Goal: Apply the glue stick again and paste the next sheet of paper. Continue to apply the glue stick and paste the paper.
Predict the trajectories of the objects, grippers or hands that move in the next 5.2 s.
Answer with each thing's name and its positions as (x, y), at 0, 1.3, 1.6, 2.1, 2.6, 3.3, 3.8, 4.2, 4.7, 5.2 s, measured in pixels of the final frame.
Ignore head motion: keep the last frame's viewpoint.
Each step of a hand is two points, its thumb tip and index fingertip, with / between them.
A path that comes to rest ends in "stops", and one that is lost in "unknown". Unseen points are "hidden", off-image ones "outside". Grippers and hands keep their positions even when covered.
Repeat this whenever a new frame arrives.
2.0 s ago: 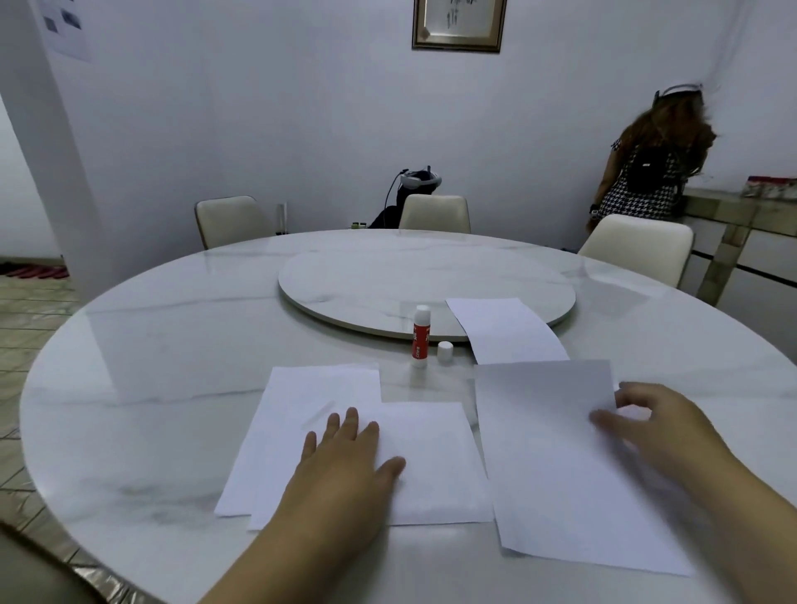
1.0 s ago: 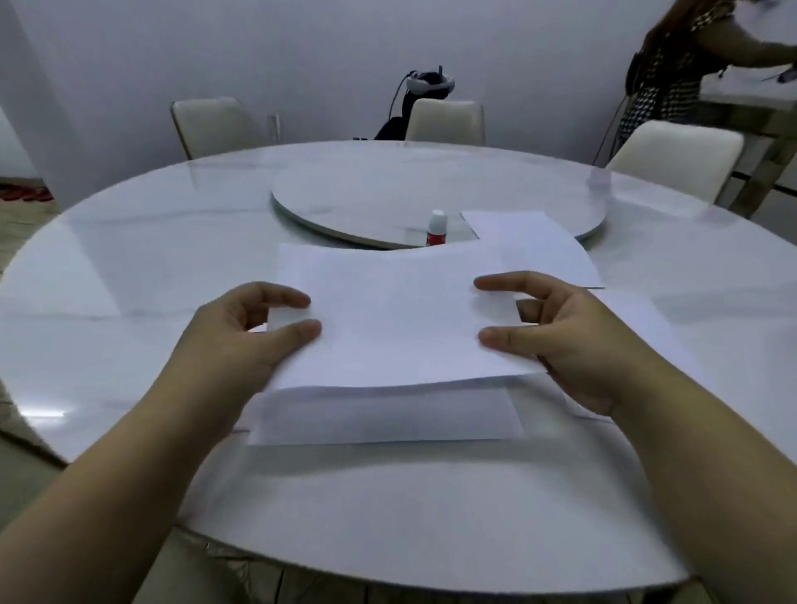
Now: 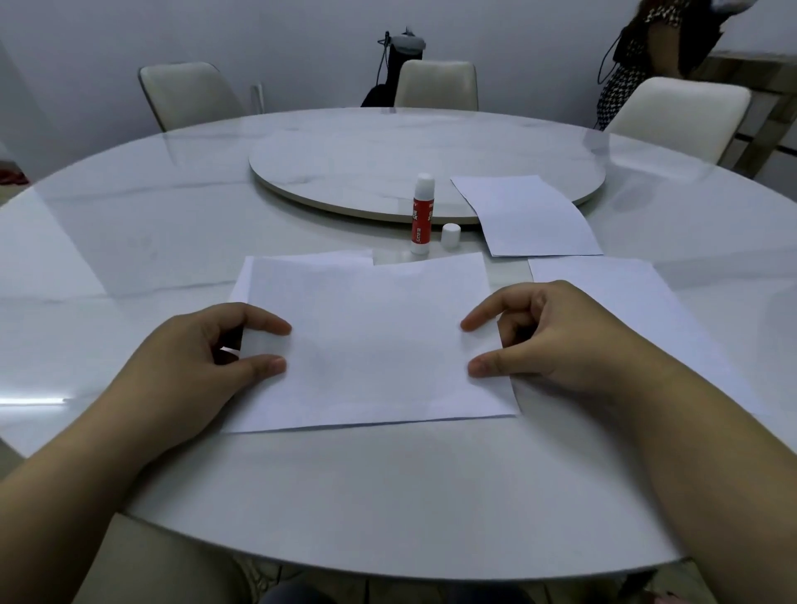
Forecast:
red glue stick: (422, 214) (422, 214) (422, 214) (422, 214) (422, 214) (422, 214) (422, 214) (422, 214) (416, 205) (483, 204)
white paper sheet: (374, 345) (369, 354) (362, 357) (365, 363) (387, 342) (537, 172) (524, 193) (514, 194) (526, 191) (526, 191)
white paper sheet: (309, 259) (309, 259) (309, 259) (309, 259) (309, 259) (309, 259) (309, 259) (309, 259) (309, 259) (346, 374)
left hand: (289, 357)/(296, 326) (369, 322)/(358, 278) (325, 323)/(305, 277) (295, 323)/(281, 276) (285, 314)/(266, 262) (289, 307)/(278, 263) (290, 307)/(278, 264) (289, 307)/(277, 262) (296, 314)/(279, 265) (307, 366)/(382, 338)
right hand: (465, 373)/(461, 336) (387, 322)/(402, 279) (411, 324)/(429, 281) (434, 330)/(459, 282) (482, 343)/(450, 307) (539, 231)/(538, 205) (541, 238)/(528, 221) (544, 219)/(543, 229) (403, 215)/(428, 216) (472, 223)/(477, 192)

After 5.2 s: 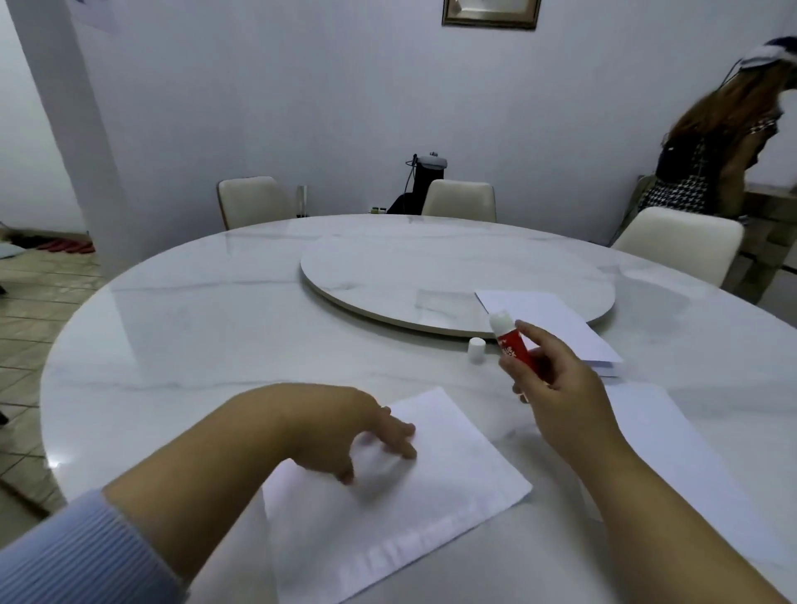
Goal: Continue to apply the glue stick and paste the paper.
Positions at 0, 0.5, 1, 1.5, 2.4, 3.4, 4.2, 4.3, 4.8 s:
red glue stick: (514, 350) (496, 370) (475, 407) (531, 380) (447, 377) (535, 391) (478, 394) (483, 401) (530, 385)
white paper sheet: (389, 488) (382, 465) (380, 468) (378, 468) (409, 484) (390, 489) (377, 473) (376, 472) (387, 476)
left hand: (348, 473)/(417, 450) (438, 465)/(437, 402) (436, 458)/(436, 398) (421, 488)/(442, 418) (425, 435)/(406, 380) (417, 465)/(443, 411) (443, 463)/(440, 402) (443, 464)/(440, 404) (415, 491)/(461, 440)
right hand: (501, 353)/(506, 327) (497, 355)/(490, 355) (465, 397)/(468, 408) (529, 355)/(522, 367) (446, 384)/(435, 362) (539, 378)/(522, 381) (473, 395)/(464, 392) (480, 402)/(469, 401) (534, 368)/(522, 376)

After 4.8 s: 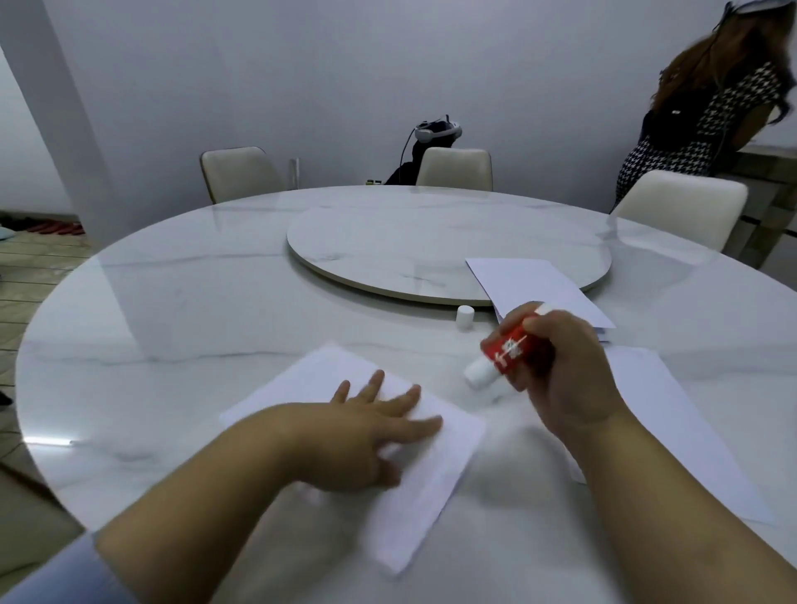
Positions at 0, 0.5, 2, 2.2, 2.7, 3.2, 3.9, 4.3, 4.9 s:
red glue stick: (509, 346) (455, 344) (431, 298) stops
white paper sheet: (361, 442) (404, 460) (391, 461) (385, 456) (414, 428) (410, 478) (410, 478) (410, 478) hidden
white paper sheet: (658, 426) (658, 426) (658, 426) (658, 426) (626, 417) (640, 279) (430, 417) (427, 422) (426, 425)
left hand: (396, 457)/(444, 406) (428, 436)/(419, 365) (432, 443)/(378, 372) (422, 447)/(382, 373) (455, 447)/(419, 375) (412, 306)/(390, 227) (344, 419)/(350, 412) (335, 429)/(341, 416) (336, 442)/(345, 430)
right hand: (516, 331)/(503, 338) (451, 344)/(442, 331) (426, 311)/(438, 287) (416, 309)/(452, 274) (617, 498)/(635, 470) (670, 374)/(647, 318) (512, 417)/(519, 373) (506, 429)/(507, 428) (505, 436)/(506, 429)

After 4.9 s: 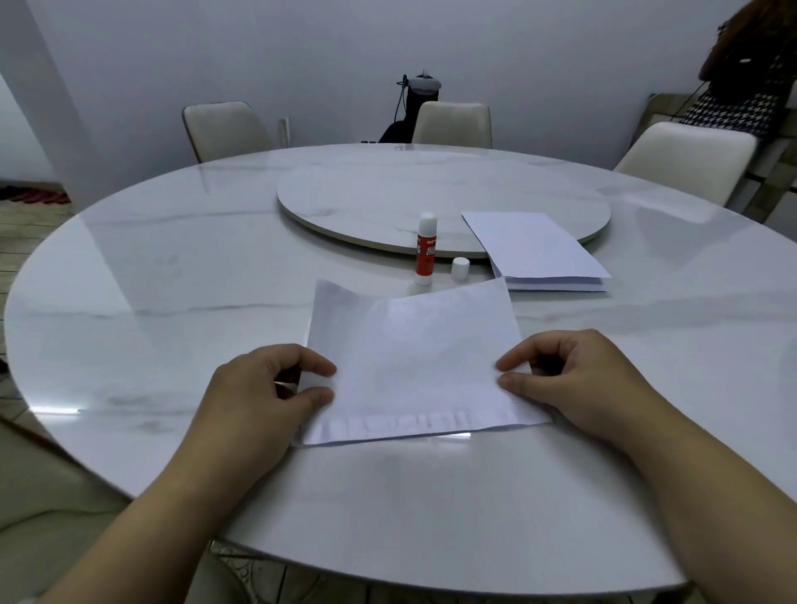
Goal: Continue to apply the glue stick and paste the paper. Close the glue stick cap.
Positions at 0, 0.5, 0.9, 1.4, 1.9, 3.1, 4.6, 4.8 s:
white paper sheet: (533, 245) (533, 245) (533, 245) (533, 245) (528, 239) (383, 336) (412, 370) (412, 372)
white paper sheet: (417, 362) (411, 373) (414, 376) (424, 380) (428, 380) (428, 380) hidden hidden
left hand: (329, 385)/(337, 372) (380, 321)/(358, 284) (386, 350)/(367, 302) (383, 359)/(375, 305) (384, 356)/(375, 300) (288, 261)/(325, 267) (319, 334)/(314, 306) (321, 339)/(310, 309)
right hand: (497, 377)/(498, 371) (435, 319)/(440, 273) (439, 344)/(455, 305) (470, 374)/(496, 326) (480, 277)/(527, 250) (556, 324)/(513, 310) (500, 355)/(514, 338) (501, 359)/(514, 335)

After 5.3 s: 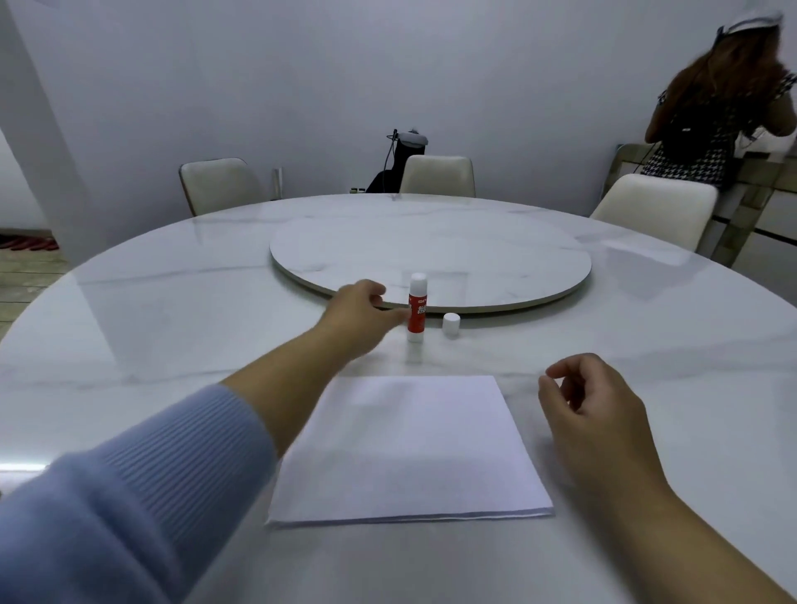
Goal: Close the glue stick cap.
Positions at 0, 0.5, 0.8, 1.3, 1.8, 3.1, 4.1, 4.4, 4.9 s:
red glue stick: (417, 308) (425, 297) (417, 292) (399, 302) (405, 316) (409, 323) (388, 324) (398, 331) (428, 352)
white glue stick cap: (451, 324) (451, 324) (451, 324) (451, 324) (451, 324) (451, 324) (459, 332) (468, 338) (446, 301)
left hand: (411, 307)/(383, 287) (429, 280)/(422, 285) (407, 270)/(418, 274) (394, 286)/(396, 281) (402, 298)/(404, 292) (410, 308)/(410, 299) (378, 298)/(398, 302) (394, 317)/(419, 309) (426, 337)/(452, 350)
right hand: (545, 375)/(545, 378) (545, 384)/(542, 379) (446, 288)/(414, 315) (397, 339)/(407, 312) (419, 332)/(399, 345) (398, 366)/(416, 362) (459, 336)/(448, 316) (464, 334)/(455, 321) (452, 304)/(441, 281)

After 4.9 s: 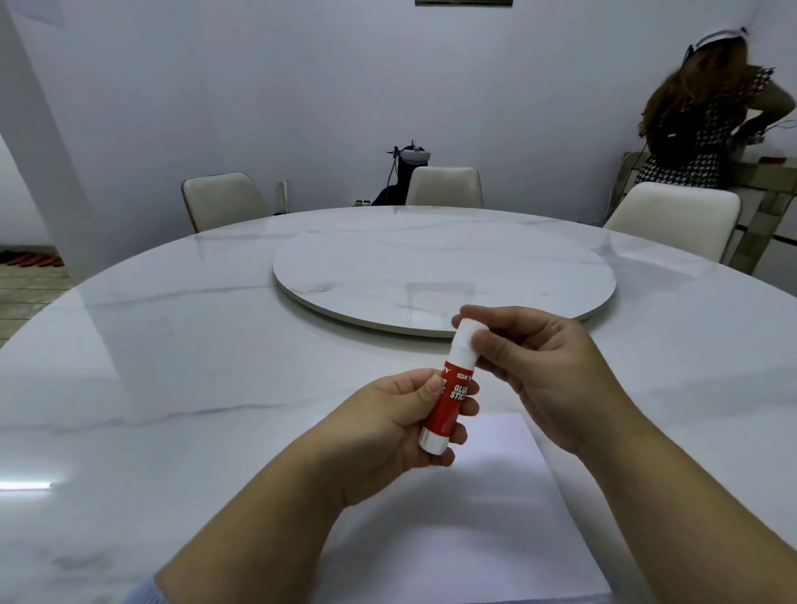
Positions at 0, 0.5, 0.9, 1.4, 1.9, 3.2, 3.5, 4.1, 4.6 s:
red glue stick: (450, 395) (443, 384) (444, 382) (449, 383) (450, 385) (446, 377) (447, 387) (446, 386) (429, 383)
white glue stick cap: (471, 336) (458, 334) (459, 333) (467, 335) (468, 338) (446, 327) (457, 336) (450, 336) (435, 336)
left hand: (447, 377)/(478, 391) (440, 366)/(479, 381) (442, 363)/(479, 376) (444, 364)/(482, 377) (442, 367)/(481, 382) (441, 367)/(468, 378) (440, 372)/(471, 379) (438, 371)/(467, 381) (424, 362)/(450, 373)
right hand: (480, 342)/(465, 314) (472, 335)/(464, 322) (468, 342)/(455, 319) (476, 327)/(451, 315) (483, 330)/(465, 311) (470, 331)/(449, 312) (445, 344)/(456, 327) (448, 338)/(444, 316) (431, 320)/(445, 337)

